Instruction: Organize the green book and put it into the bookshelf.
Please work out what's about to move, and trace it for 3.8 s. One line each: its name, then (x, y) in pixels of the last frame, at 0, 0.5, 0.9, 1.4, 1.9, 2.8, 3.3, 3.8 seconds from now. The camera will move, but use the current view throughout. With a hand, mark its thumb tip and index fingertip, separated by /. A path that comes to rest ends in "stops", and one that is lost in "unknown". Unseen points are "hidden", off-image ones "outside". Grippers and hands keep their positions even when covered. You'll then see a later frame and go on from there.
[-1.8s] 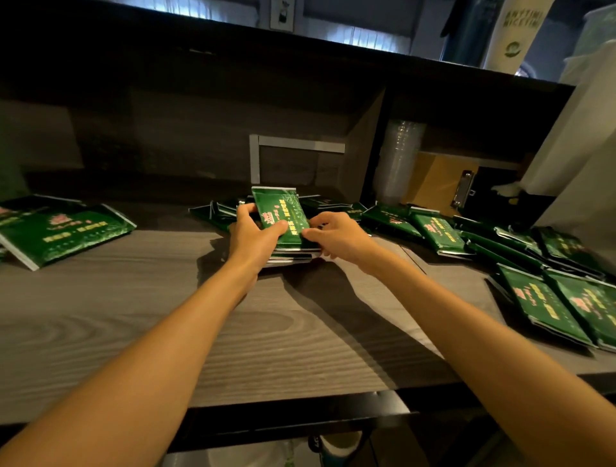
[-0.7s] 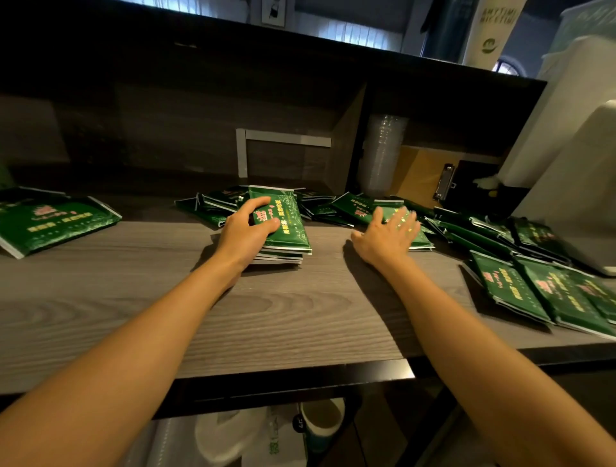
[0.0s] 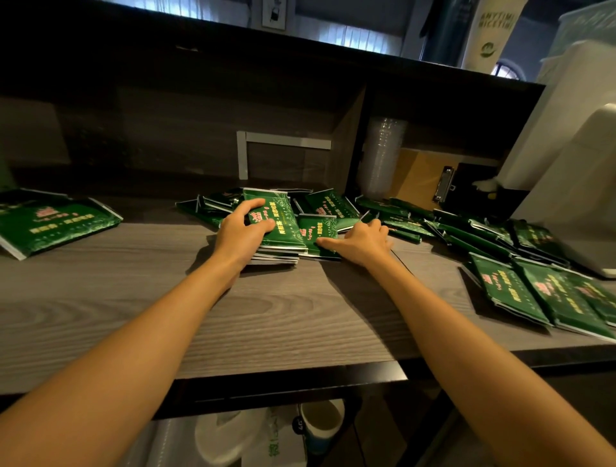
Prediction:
stack of green packets: (272, 227) (267, 226) (267, 224) (261, 218) (265, 221) (274, 220) (328, 244) (368, 260)
green packet: (322, 236) (321, 210) (271, 204) hidden hidden hidden hidden hidden
green packet: (327, 204) (327, 204) (327, 204) (322, 211) (320, 228) (271, 199) hidden hidden
green packet: (508, 288) (508, 288) (508, 288) (508, 288) (508, 288) (508, 288) (508, 288) (482, 283)
left hand: (271, 220)/(266, 197) (262, 218)/(259, 197) (271, 211)/(253, 191) (259, 210)/(265, 191) (252, 207)/(266, 195) (272, 207)/(243, 176) (324, 233)/(306, 193) (364, 245)/(344, 210)
right hand: (317, 237)/(345, 249) (343, 213)/(343, 208) (294, 217)/(293, 207) (325, 219)/(322, 226) (314, 228)/(350, 217) (286, 209)/(293, 193) (394, 251)/(402, 238) (424, 281)/(426, 259)

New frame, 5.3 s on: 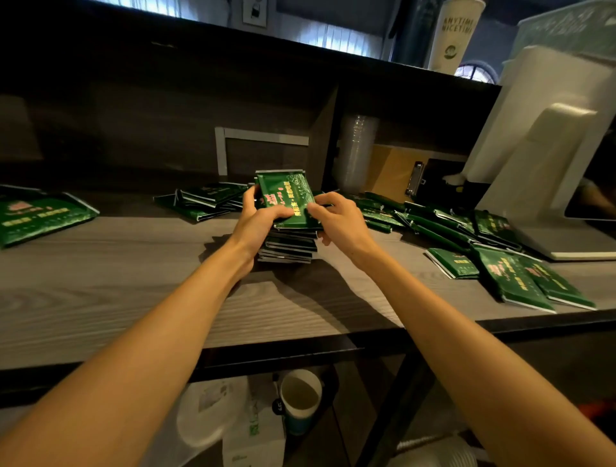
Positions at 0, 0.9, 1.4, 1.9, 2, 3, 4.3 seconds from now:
stack of green packets: (287, 223) (306, 229) (276, 218) (266, 209) (265, 208) (299, 238) (293, 240)
green packet: (452, 263) (450, 264) (340, 258) (324, 207) (307, 218) hidden hidden
left hand: (293, 211)/(266, 187) (305, 219)/(294, 198) (278, 211)/(255, 185) (276, 225)/(246, 196) (274, 230)/(253, 192) (298, 259)/(258, 175) (281, 261)/(266, 184)
right hand: (308, 200)/(311, 199) (381, 255)/(401, 245) (328, 251)/(362, 259) (320, 226)/(315, 214) (298, 231)/(304, 217) (310, 253)/(301, 208) (298, 265)/(293, 213)

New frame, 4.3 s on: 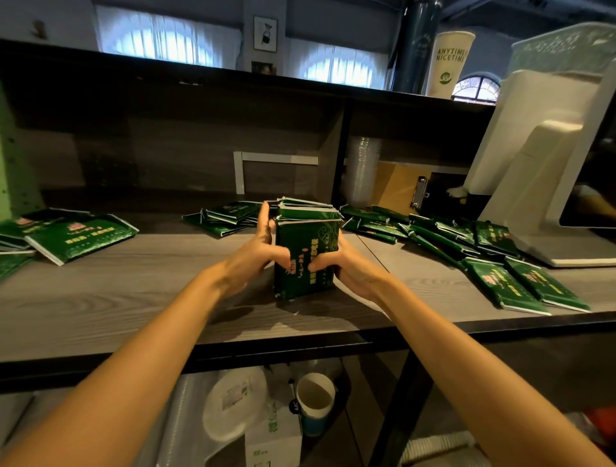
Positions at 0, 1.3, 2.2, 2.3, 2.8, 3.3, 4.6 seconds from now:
stack of green packets: (306, 250) (185, 215) (210, 210) (217, 210) (188, 214) (211, 233) (18, 27)
green packet: (82, 236) (72, 226) (129, 221) (124, 195) (168, 188) hidden hidden
left hand: (297, 268)/(282, 203) (119, 239)/(101, 231) (141, 217)/(136, 225) (135, 196)/(136, 202) (180, 192)/(158, 192) (197, 195)/(220, 199) outside/(27, 46)
right hand: (311, 272)/(306, 227) (190, 212)/(186, 216) (198, 200)/(220, 211) (206, 202)/(229, 211) (196, 189)/(181, 202) (215, 256)/(225, 214) (29, 23)/(48, 58)

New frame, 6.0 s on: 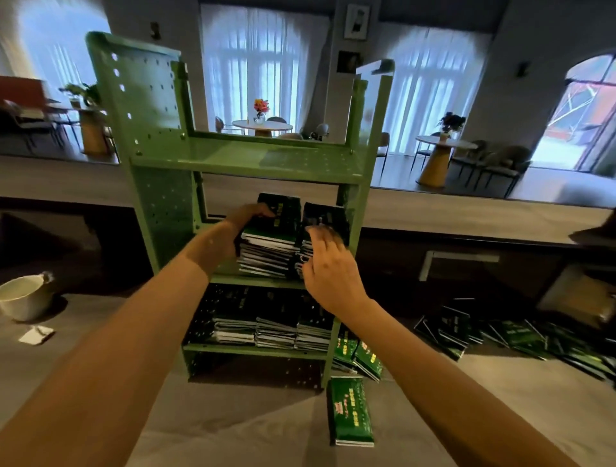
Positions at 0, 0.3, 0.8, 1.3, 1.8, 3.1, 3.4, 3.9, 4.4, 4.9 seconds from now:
green packet: (369, 359) (369, 359) (369, 359) (369, 359) hidden (385, 356) (428, 371) (437, 365) (446, 379) (453, 379)
green packet: (350, 411) (350, 411) (350, 411) (350, 411) (350, 411) (350, 411) (350, 411) (350, 411) (349, 414) (405, 396)
left hand: (283, 213)/(276, 224) (279, 221)/(278, 232) (261, 197)/(284, 226) (262, 205)/(266, 205) (440, 323)/(435, 319) (405, 366)/(391, 363) (427, 375)/(411, 354) (428, 362)/(421, 347) (392, 386)/(366, 373) (412, 392)/(402, 372)
right hand: (306, 260)/(310, 240) (305, 261)/(306, 245) (311, 261)/(312, 238) (334, 267)/(321, 254) (461, 338)/(454, 323) (453, 375)/(445, 367) (467, 377)/(457, 375) (450, 372)/(444, 378) (452, 379)/(448, 381) (462, 378)/(461, 385)

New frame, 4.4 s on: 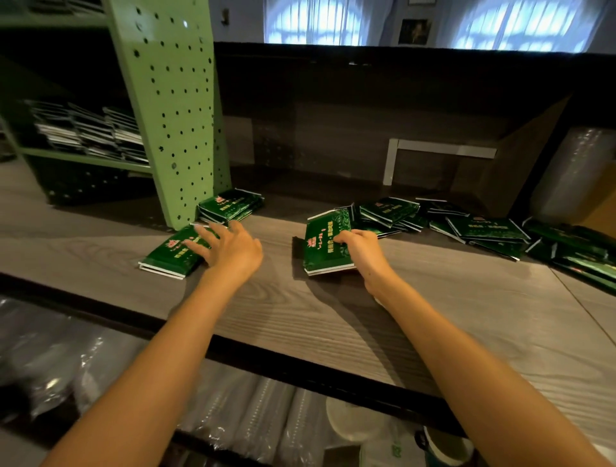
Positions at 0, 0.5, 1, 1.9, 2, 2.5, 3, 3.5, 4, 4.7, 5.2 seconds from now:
green packet: (328, 241) (336, 240) (354, 233) (339, 234) (338, 233) (315, 229) (325, 228) (332, 225) (323, 225) (334, 224) (361, 219)
green packet: (179, 250) (265, 251) (291, 255) (340, 230) hidden hidden hidden hidden hidden hidden hidden
green packet: (231, 204) (231, 204) (231, 204) (231, 204) (231, 204) (231, 202) (269, 222) (288, 198) (322, 211) hidden hidden
green packet: hidden hidden hidden hidden hidden hidden (224, 206) (224, 206) (224, 206) (276, 225) (305, 185)
left hand: (251, 238)/(226, 220) (271, 244)/(274, 228) (293, 240)/(277, 243) (310, 224)/(315, 204) (296, 216)/(302, 198) (255, 221)/(233, 200) (263, 224)/(249, 206) (267, 197)/(260, 187) (275, 205)/(269, 184) (276, 228)/(259, 207) (294, 183)/(296, 185)
right hand: (334, 239)/(329, 244) (347, 239)/(346, 250) (365, 237)/(361, 234) (345, 235)/(345, 225) (342, 231)/(345, 224) (315, 224)/(321, 219) (327, 221)/(329, 218) (335, 221)/(342, 216) (320, 217)/(333, 212) (333, 219)/(342, 212) (364, 214)/(382, 213)

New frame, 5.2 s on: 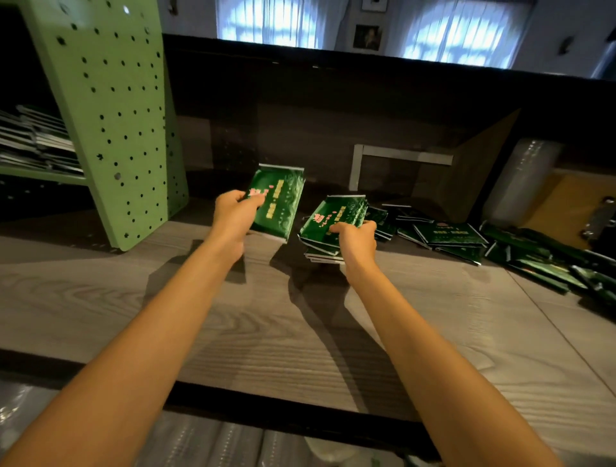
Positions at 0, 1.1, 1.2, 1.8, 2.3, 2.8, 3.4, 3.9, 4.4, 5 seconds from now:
green packet: (332, 229) (432, 247) (430, 246) (426, 245) (431, 243) (416, 247) (426, 245) (433, 246) (432, 244) (410, 250)
green packet: (360, 218) (360, 218) (359, 219) (365, 266) (371, 209) (412, 233) hidden hidden hidden hidden
green packet: hidden hidden hidden (346, 228) (346, 228) (346, 228) (355, 238) (364, 263) (368, 246) (411, 240)
left hand: (262, 195)/(263, 197) (380, 248)/(368, 232) (379, 248)/(370, 237) (367, 256)/(352, 245) (354, 209)/(350, 200) (387, 232)/(379, 206) (359, 258)/(351, 256) (369, 253)/(346, 248) (361, 223)/(349, 226) (393, 223)/(385, 218)
right hand: (336, 225)/(353, 223) (433, 240)/(432, 243) (432, 241)/(433, 244) (431, 239)/(436, 239) (436, 237)/(445, 237) (409, 238)/(418, 237) (424, 240)/(424, 238) (431, 239)/(437, 238) (431, 237)/(443, 235) (412, 229)/(398, 230)

